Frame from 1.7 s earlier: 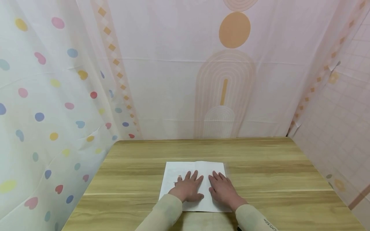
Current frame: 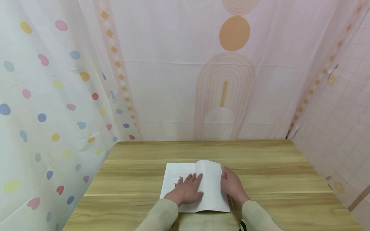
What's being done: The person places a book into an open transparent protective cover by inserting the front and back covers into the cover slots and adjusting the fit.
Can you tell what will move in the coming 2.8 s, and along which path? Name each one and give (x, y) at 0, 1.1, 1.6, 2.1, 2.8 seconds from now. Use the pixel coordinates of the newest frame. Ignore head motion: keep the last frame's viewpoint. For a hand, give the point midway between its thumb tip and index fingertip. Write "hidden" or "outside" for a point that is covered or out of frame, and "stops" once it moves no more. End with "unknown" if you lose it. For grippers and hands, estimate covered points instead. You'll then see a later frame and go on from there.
pink paperback book: (195, 186) (192, 185) (185, 185) stops
transparent plastic book cover: (227, 189) (220, 181) (201, 178) (197, 178) (189, 180)
left hand: (194, 182) (196, 170) (195, 164) (189, 160) (178, 167)
right hand: (215, 170) (208, 160) (195, 162) (191, 166) (192, 171)

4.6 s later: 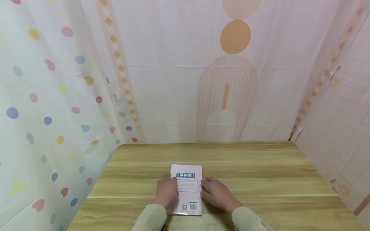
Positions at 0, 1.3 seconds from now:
left hand: (166, 185) (188, 187)
right hand: (193, 186) (204, 181)

